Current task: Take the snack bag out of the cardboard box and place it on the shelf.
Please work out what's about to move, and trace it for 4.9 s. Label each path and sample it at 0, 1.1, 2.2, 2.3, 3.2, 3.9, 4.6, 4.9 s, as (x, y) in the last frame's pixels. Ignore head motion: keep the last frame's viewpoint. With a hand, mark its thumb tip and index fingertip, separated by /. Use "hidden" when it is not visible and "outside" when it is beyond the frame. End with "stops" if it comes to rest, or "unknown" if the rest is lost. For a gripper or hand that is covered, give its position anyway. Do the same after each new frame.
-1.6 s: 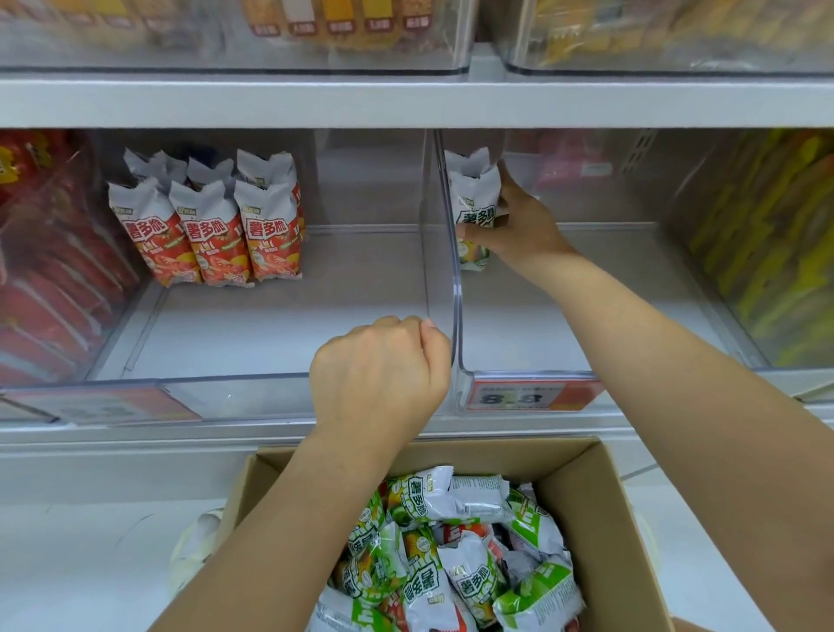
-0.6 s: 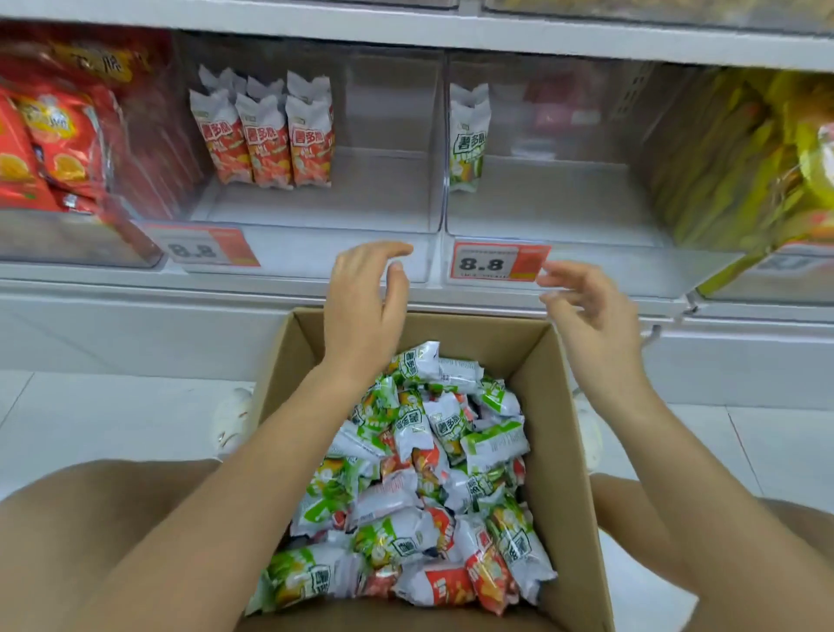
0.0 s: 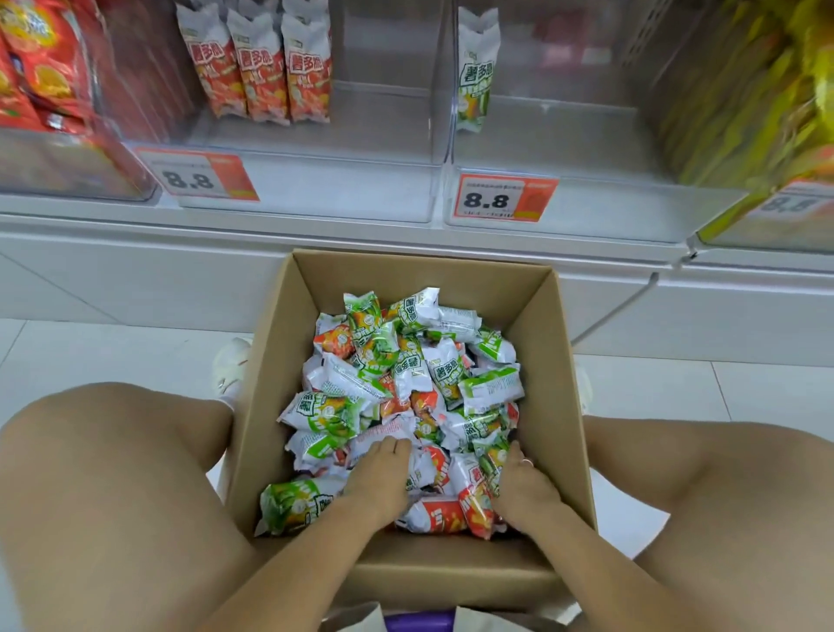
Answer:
green and white snack bag: (414, 469) (396, 430) (446, 359) (473, 337) (563, 63) (525, 72) (516, 80) (511, 86)
green and white snack bag: (494, 466) (446, 455) (488, 363) (510, 341) hidden hidden (517, 19) (519, 23)
left hand: (412, 488)/(407, 434) (407, 397)/(399, 391) (452, 344)/(433, 326) (466, 327)/(446, 306) (479, 107)/(439, 100) (473, 106)/(434, 121) (483, 107)/(441, 104) (482, 107)/(438, 109)
right hand: (487, 487)/(522, 435) (465, 465)/(491, 434) (459, 357)/(484, 324) (450, 358)/(481, 301) (535, 73)/(534, 77) (500, 86)/(510, 72) (496, 105)/(515, 57) (489, 103)/(504, 73)

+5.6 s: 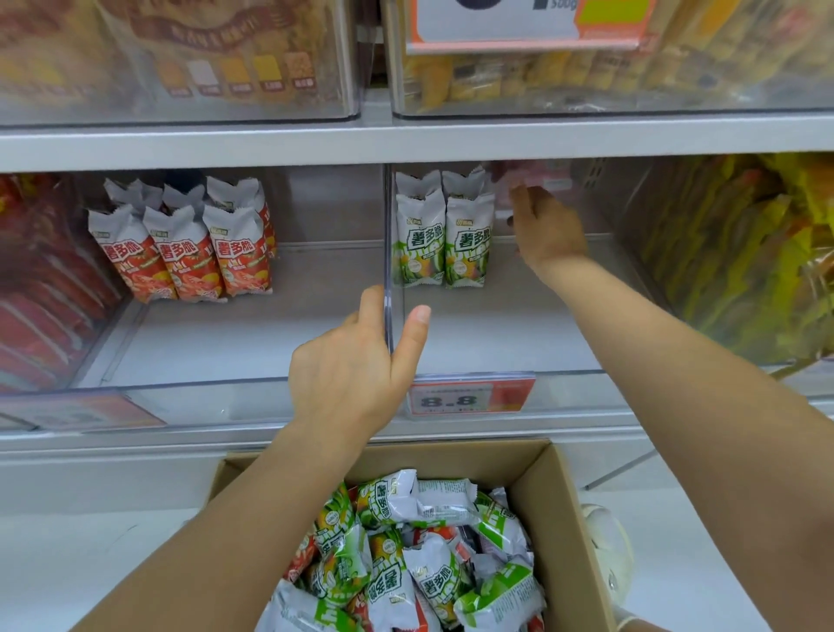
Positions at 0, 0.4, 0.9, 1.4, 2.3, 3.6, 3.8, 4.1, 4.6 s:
left hand: (424, 310)/(380, 288) (415, 349)/(377, 339) outside/(286, 610) outside outside/(370, 631) outside outside outside/(411, 630) (512, 527)/(520, 444)
right hand: (517, 180)/(509, 209) (530, 457)/(518, 441) outside outside outside/(450, 612) outside/(449, 618) outside outside/(440, 629) (460, 626)/(466, 457)

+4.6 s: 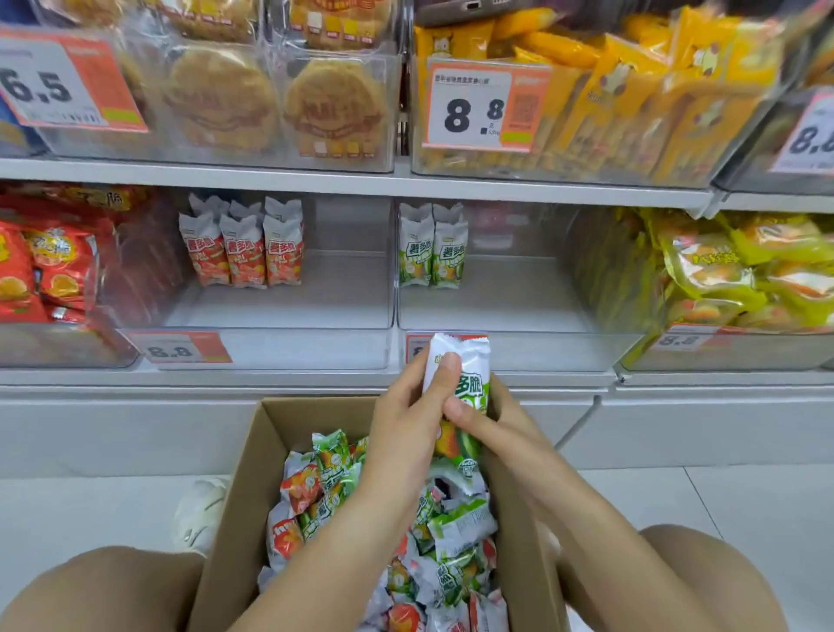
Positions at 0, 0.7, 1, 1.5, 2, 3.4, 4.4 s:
green and white snack bag: (459, 391) (503, 252) (484, 242) (491, 256) (485, 261) (480, 257) (478, 271)
left hand: (460, 358)/(468, 340) (409, 274)/(389, 268) (404, 271)/(393, 272) (405, 277)/(393, 271) (405, 278)/(393, 276) (401, 281)/(391, 288) (406, 308)/(384, 281)
right hand: (435, 402)/(441, 359) (491, 244)/(490, 248) (471, 239)/(471, 238) (482, 254)/(483, 262) (476, 268)/(482, 233) (479, 273)/(475, 246) (476, 394)/(470, 380)

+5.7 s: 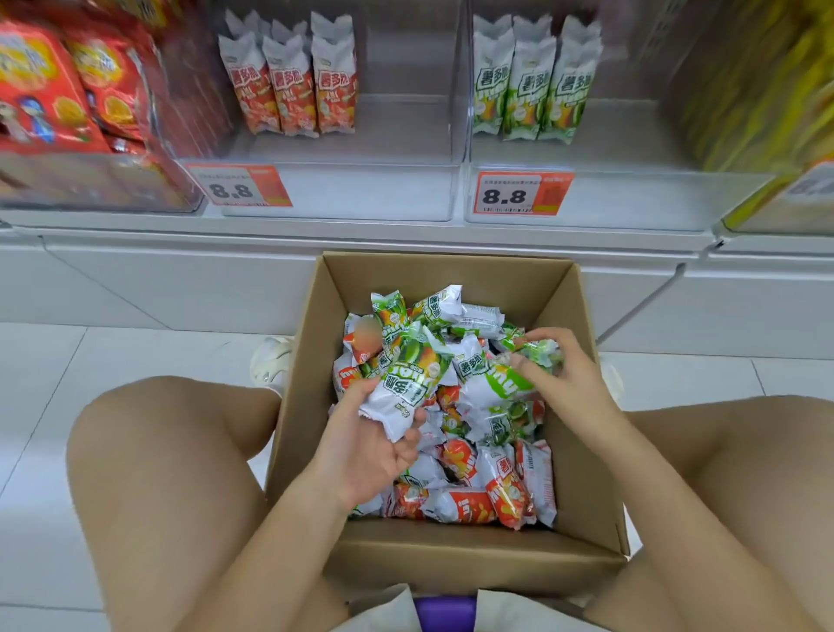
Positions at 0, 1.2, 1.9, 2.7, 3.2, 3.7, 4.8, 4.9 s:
green and white snack bag: (407, 382) (423, 367) (478, 404) (752, 76) (620, 74) (618, 96) (601, 95) (597, 97)
green and white snack bag: (502, 378) (510, 391) (516, 379) (692, 89) (649, 57) (624, 38) (617, 33) (616, 34)
left hand: (388, 380)/(419, 396) (414, 401)/(418, 375) (505, 336)/(468, 328) (504, 87)/(459, 55) (497, 98)/(458, 88) (498, 101)/(464, 93) stops
right hand: (508, 356)/(520, 338) (508, 396)/(507, 363) (513, 359)/(486, 341) (738, 65)/(708, 73) (602, 72)/(598, 65) (595, 105)/(602, 83) (561, 116)/(593, 69) (556, 131)/(595, 79)

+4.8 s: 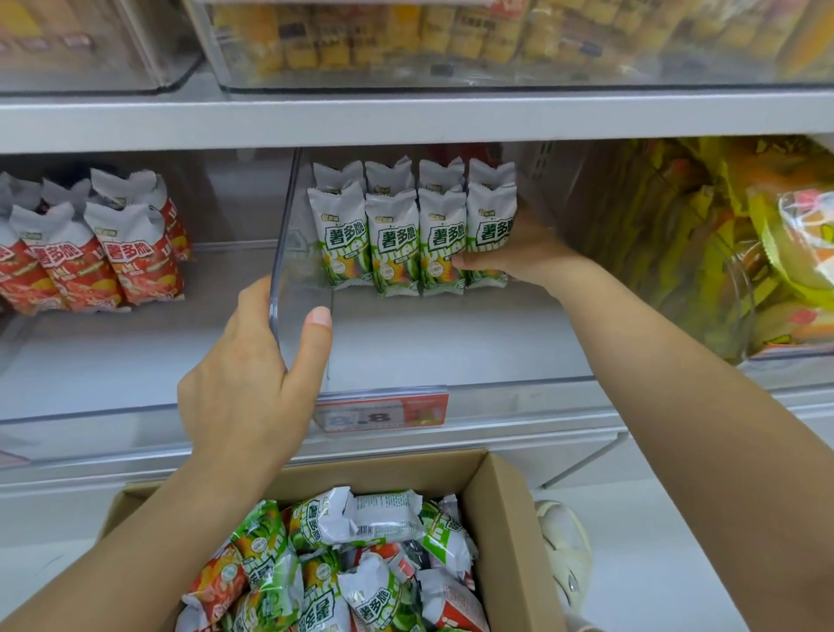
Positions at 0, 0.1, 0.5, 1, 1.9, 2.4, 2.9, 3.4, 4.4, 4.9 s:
left hand: (312, 311)/(283, 279) (312, 311)/(283, 279) (310, 309)/(283, 281) (316, 309)/(285, 280) (267, 355)/(243, 297) outside outside outside outside outside
right hand: (445, 265)/(479, 202) (443, 280)/(484, 210) (448, 268)/(484, 215) (489, 251)/(483, 247) (452, 388)/(421, 364) outside outside outside outside outside

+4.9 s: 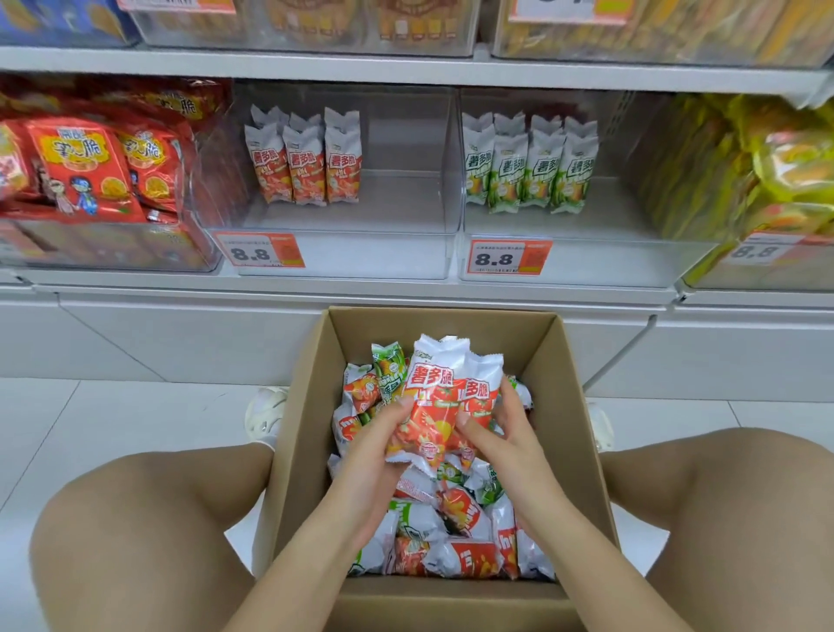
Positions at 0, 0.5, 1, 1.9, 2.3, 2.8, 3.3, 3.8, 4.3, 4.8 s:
red and white snack bag: (429, 401) (392, 324) (378, 168) (380, 172) (374, 167) (374, 169) (375, 165) (376, 180) stops
red and white snack bag: (476, 401) (426, 315) (402, 223) (378, 130) (373, 125) (378, 128) (378, 128) (378, 128) (378, 128) hidden
left hand: (412, 402)/(441, 396) (375, 331)/(399, 309) (322, 207)/(304, 175) (315, 232)/(308, 243) (316, 233)/(310, 242) (315, 233)/(308, 241) (316, 234)/(308, 241) (307, 240)/(303, 221) (399, 491)/(388, 494) (427, 522)/(427, 504)
right hand: (455, 416)/(474, 366) (365, 341)/(391, 304) (354, 162)/(370, 171) (365, 176)/(371, 160) (363, 175)/(366, 154) (339, 174)/(393, 144) (339, 193)/(406, 144) (371, 214)/(365, 204) (490, 537)/(484, 508) (458, 564)/(450, 527)

